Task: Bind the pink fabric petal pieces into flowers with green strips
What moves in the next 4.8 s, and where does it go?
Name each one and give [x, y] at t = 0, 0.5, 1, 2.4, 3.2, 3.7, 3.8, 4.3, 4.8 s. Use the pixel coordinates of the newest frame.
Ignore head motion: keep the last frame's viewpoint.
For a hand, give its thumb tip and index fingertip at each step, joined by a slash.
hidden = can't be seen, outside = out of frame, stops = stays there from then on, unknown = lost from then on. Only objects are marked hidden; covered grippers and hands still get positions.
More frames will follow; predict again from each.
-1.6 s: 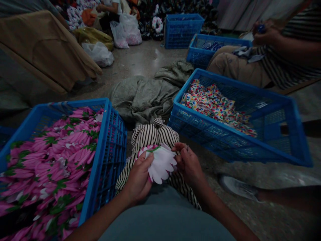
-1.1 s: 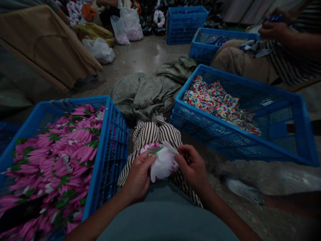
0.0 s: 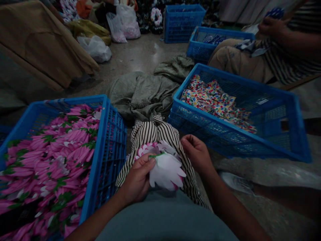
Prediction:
pink and white fabric flower with green base: [166, 171] [164, 163] [163, 160] [147, 176] [76, 169] [25, 163] stops
pink and white fabric flower with green base: hidden hidden hidden hidden hidden hidden hidden [158, 181] [159, 167]
small thread snips: hidden hidden hidden hidden [183, 153] [197, 152] [195, 152] hidden hidden
left hand: [158, 158]/[162, 155] [154, 154]/[154, 143] [156, 149]/[159, 146] [137, 154]/[154, 165] [62, 156]/[42, 151] [149, 168]/[152, 171] [149, 170]/[153, 172] [153, 166]/[150, 165] [138, 151]/[142, 151]
right hand: [180, 142]/[181, 146] [183, 151]/[173, 152] [167, 159]/[166, 151] unknown

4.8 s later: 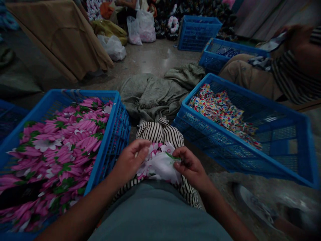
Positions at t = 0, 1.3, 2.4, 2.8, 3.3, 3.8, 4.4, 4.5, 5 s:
pink and white fabric flower with green base: [165, 165] [161, 172] [169, 173] [167, 158] [165, 157] [169, 168] [165, 171] stops
small thread snips: hidden hidden hidden hidden hidden hidden [194, 147] [196, 148] [187, 153]
left hand: [147, 147]/[149, 148] [167, 157]/[165, 157] [169, 161]/[169, 161] [162, 152]/[167, 156] [160, 153]/[164, 151] [164, 152]/[164, 159] [166, 155]/[164, 165] [166, 155]/[164, 164] [163, 154]/[166, 152]
right hand: [175, 163]/[174, 158] [172, 164]/[170, 158] [180, 160]/[175, 154] [170, 170]/[165, 166] [187, 151]/[181, 149] [181, 156]/[178, 144] [184, 148]/[186, 155] [187, 148]/[189, 156] [188, 150]/[178, 153]

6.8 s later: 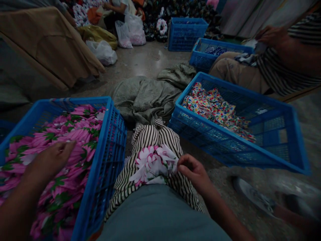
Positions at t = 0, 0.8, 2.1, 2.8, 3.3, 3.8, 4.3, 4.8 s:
pink and white fabric flower with green base: hidden [170, 170] [158, 178] [162, 183] [162, 182] [162, 182] [162, 180] [165, 184]
left hand: [85, 143]/[80, 145] [156, 150]/[164, 157] [162, 167]/[157, 173] [164, 168]/[162, 173] [165, 172]/[164, 177] [164, 170]/[163, 175] [162, 168]/[158, 168] [165, 172]/[159, 173]
right hand: [177, 166]/[176, 165] [179, 151]/[182, 157] [169, 149]/[171, 155] [166, 168]/[163, 175] [168, 169]/[166, 179] [184, 150]/[174, 156] [169, 166]/[165, 173] [168, 167]/[171, 180]

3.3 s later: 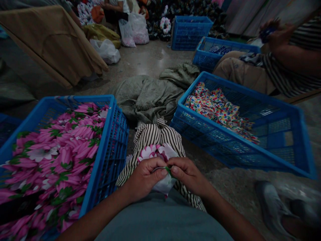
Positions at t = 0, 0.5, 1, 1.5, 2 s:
pink and white fabric flower with green base: [165, 181] [165, 181] [165, 179] [167, 182] [167, 171]
left hand: [168, 171]/[167, 175] [167, 168]/[166, 173] [165, 166]/[161, 166] [168, 171]/[162, 172] [166, 162]/[164, 159]
right hand: [171, 168]/[169, 178] [187, 149]/[177, 155] [172, 165]/[167, 171] [171, 166]/[174, 179] [174, 159]/[174, 162]

